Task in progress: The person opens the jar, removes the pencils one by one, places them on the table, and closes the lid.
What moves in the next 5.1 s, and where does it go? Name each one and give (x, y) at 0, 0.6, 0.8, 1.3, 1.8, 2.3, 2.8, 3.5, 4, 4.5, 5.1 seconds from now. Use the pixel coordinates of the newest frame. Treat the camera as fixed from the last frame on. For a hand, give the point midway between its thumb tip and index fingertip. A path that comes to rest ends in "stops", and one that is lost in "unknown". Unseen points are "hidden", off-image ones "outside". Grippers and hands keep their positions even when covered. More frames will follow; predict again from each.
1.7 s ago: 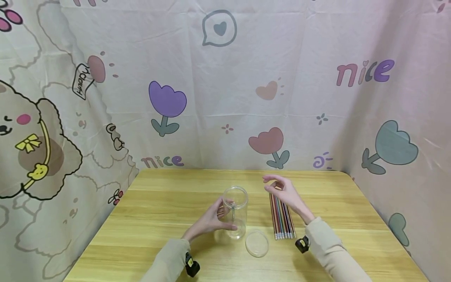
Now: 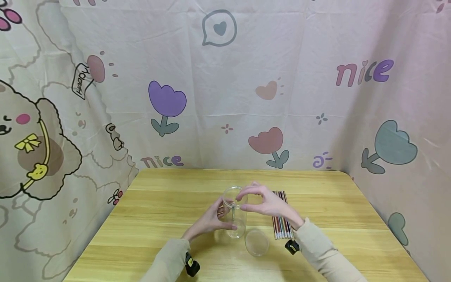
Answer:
teal green pencil: (233, 214) (233, 214) (233, 214) (233, 214) (233, 214) (233, 214) (231, 214) (238, 212) (241, 206) (247, 195) (254, 185)
right hand: (234, 207) (228, 211) (228, 211) (230, 211) (229, 211) (229, 210) (229, 209) (234, 197) (245, 185) (250, 178) (258, 170)

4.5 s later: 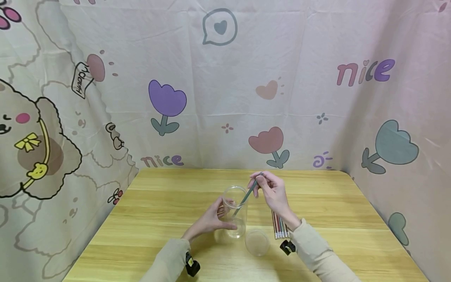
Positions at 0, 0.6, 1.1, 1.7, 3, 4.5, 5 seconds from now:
teal green pencil: (247, 195) (254, 185) (260, 181) (272, 173) (290, 175) (298, 193) (298, 198)
right hand: (250, 178) (258, 170) (267, 169) (281, 163) (294, 164) (293, 176) (292, 181)

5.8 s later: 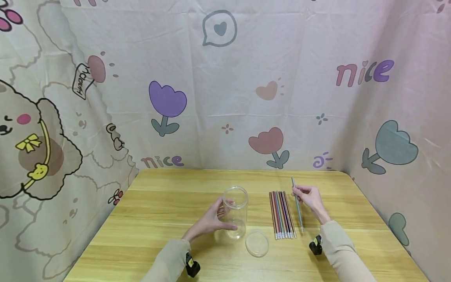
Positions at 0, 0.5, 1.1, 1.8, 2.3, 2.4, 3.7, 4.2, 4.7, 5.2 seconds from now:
teal green pencil: (297, 205) (294, 209) (293, 211) stops
right hand: (291, 189) (288, 194) (287, 199) (287, 202) (287, 202) (288, 203) (268, 210) (258, 225) (255, 239) (253, 247)

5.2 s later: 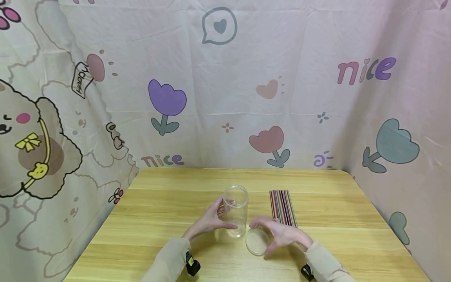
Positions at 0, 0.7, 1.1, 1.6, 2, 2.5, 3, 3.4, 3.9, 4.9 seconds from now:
clear round jar lid: (257, 242) (258, 242) (259, 239) (262, 225) (263, 215) (262, 203) (255, 195) (248, 193) (240, 193) (235, 194)
right hand: (254, 246) (254, 247) (255, 241) (257, 226) (259, 217) (259, 204) (252, 196) (244, 195) (236, 195) (232, 196)

